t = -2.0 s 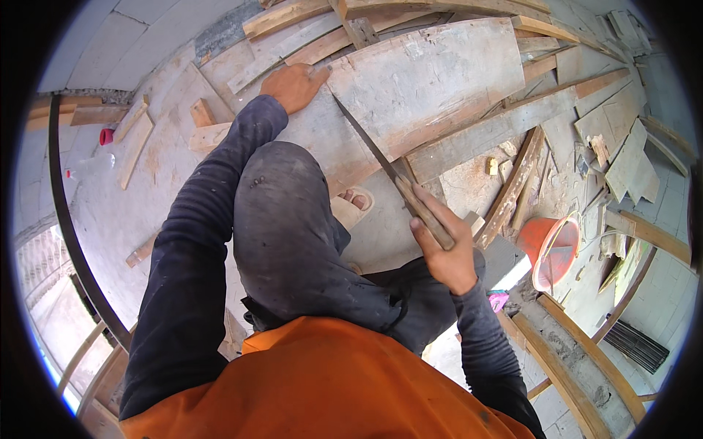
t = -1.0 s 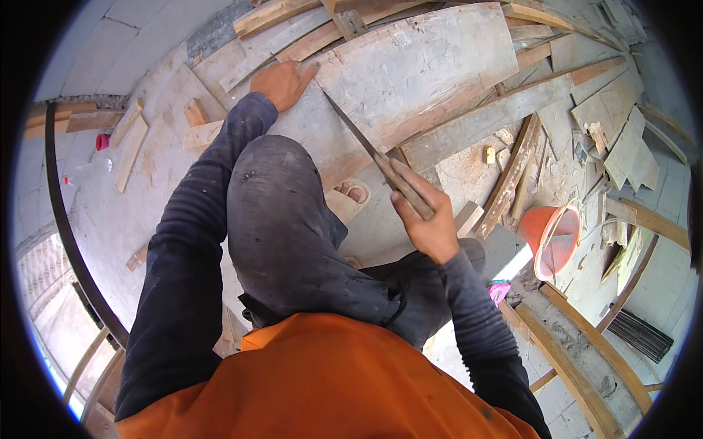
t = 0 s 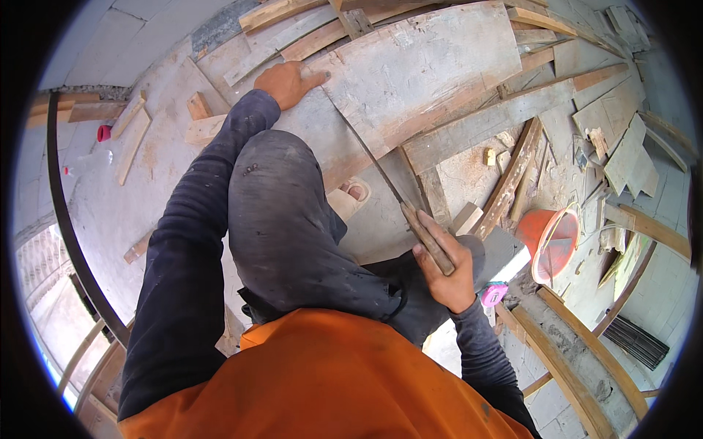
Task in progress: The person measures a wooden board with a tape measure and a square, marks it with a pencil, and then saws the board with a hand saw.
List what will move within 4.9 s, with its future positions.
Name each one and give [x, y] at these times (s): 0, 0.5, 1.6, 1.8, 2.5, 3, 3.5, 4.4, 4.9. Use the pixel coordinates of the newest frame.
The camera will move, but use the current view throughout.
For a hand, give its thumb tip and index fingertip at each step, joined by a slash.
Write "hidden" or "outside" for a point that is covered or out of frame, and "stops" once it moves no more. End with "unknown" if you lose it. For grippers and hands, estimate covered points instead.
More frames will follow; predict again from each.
hand saw with wooden handle: [393, 191] [404, 201] [373, 157] [396, 191] [357, 132] [368, 147] [377, 164] [366, 144] [373, 151]
wide grey-stained wooden board: [395, 81] [396, 82] [399, 80] [397, 82] [406, 80] [398, 89] [396, 91] [410, 88] [408, 92]
right hand: [414, 241]/[416, 207] [414, 238]/[418, 199] [393, 209]/[395, 179] [414, 236]/[415, 202] [376, 179]/[377, 150] [386, 196]/[387, 167] [394, 207]/[395, 177] [383, 190]/[385, 164] [388, 191]/[389, 162]

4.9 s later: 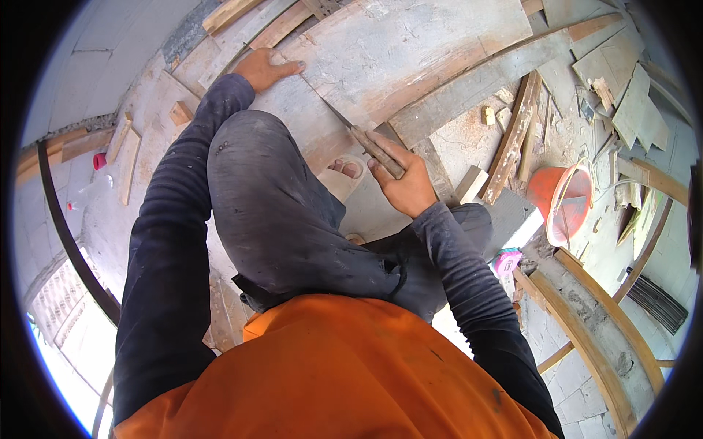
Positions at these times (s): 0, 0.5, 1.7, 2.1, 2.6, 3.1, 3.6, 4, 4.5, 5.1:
hand saw with wooden handle: [351, 127] [378, 157] [442, 171] [438, 166] [459, 151] [452, 141] [449, 141] [455, 173] [451, 132] [445, 122]
wide grey-stained wooden board: [387, 59] [384, 60] [471, 79] [477, 87] [479, 73] [483, 75] stops
left hand: [302, 70]/[277, 61] [298, 58]/[275, 45] [432, 22]/[409, 18] [408, 40]/[401, 16] [365, 75]/[357, 69] [400, 99]/[391, 90] [424, 104]/[426, 94] stops
right hand: [373, 167]/[371, 136] [402, 203]/[402, 173] [431, 227]/[456, 198] [429, 221]/[450, 193] [452, 197]/[470, 170] [438, 190]/[455, 166] [436, 197]/[454, 174] [447, 208]/[466, 181] [441, 182]/[459, 157] [434, 177]/[453, 157]

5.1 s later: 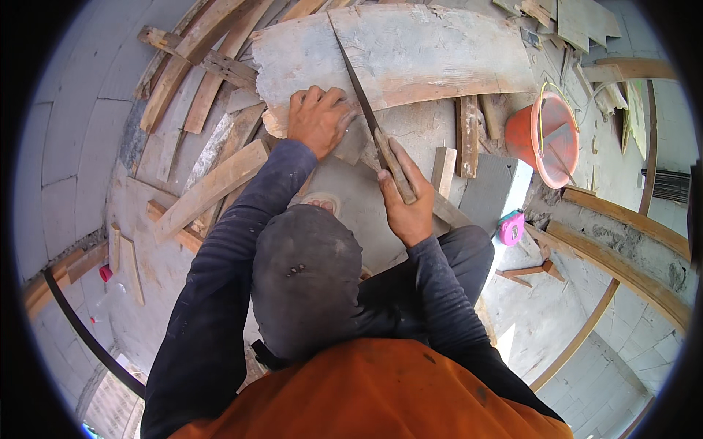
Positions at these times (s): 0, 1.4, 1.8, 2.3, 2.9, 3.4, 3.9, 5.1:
hand saw with wooden handle: [371, 121] [386, 174] [383, 161] [384, 170] [366, 107] [370, 106] [374, 124] [542, 153]
wide grey-stained wooden board: [401, 55] [403, 57] [404, 57] [440, 63] stops
left hand: [349, 117]/[349, 108] [351, 116]/[351, 109] [350, 117]/[351, 108] [352, 116]/[352, 108] [350, 114]/[350, 107] [350, 113]/[350, 107] [351, 114]/[349, 109] [268, 92]/[278, 70]
right hand: [384, 182]/[397, 152] [390, 215]/[404, 187] [386, 205]/[400, 178] [389, 204]/[402, 175] [379, 181]/[390, 150] [382, 181]/[392, 153] [382, 187]/[392, 156] [535, 232]/[560, 205]

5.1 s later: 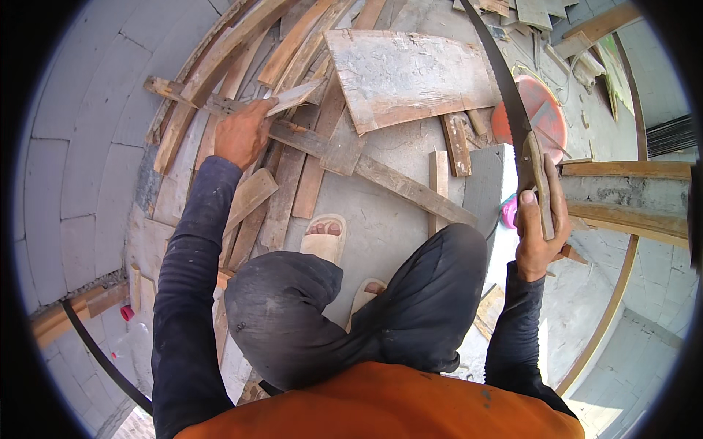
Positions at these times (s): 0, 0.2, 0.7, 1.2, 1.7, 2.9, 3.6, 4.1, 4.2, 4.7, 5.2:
hand saw with wooden handle: [520, 126] [510, 166] [573, 192] [507, 305] [511, 272] [512, 267] hidden hidden hidden hidden hidden
wide grey-stained wooden board: [409, 77] [409, 77] [402, 68] [361, 72] [260, 99] [254, 113] [263, 120] [245, 144] [228, 157] [221, 186] [224, 167]
short board offcut with ragged edge: [288, 99] [200, 124] hidden hidden hidden hidden hidden hidden hidden hidden hidden
brown cement-flecked wooden batten: [454, 135] [454, 135] [454, 135] [454, 135] [454, 135] [444, 89] [460, 88] [332, 46] [300, 66] [244, 123] [273, 128]
left hand: [265, 122]/[270, 102] [179, 156]/[181, 140] [349, 93]/[342, 90] [285, 58]/[295, 60] [185, 177]/[200, 162] [157, 207]/[169, 192] [182, 216]/[191, 198] [177, 234]/[177, 222] [168, 250]/[167, 236] [164, 267]/[153, 265] [292, 159]/[312, 108]
right hand: [524, 191]/[544, 162] [534, 222]/[544, 202] [555, 258]/[579, 240] [476, 324]/[500, 312] [457, 309]/[460, 299] [447, 139]/[466, 127] [455, 129]/[472, 125] [398, 119]/[409, 85] [372, 121]/[377, 97] [327, 146]/[327, 148] [315, 141]/[324, 140]

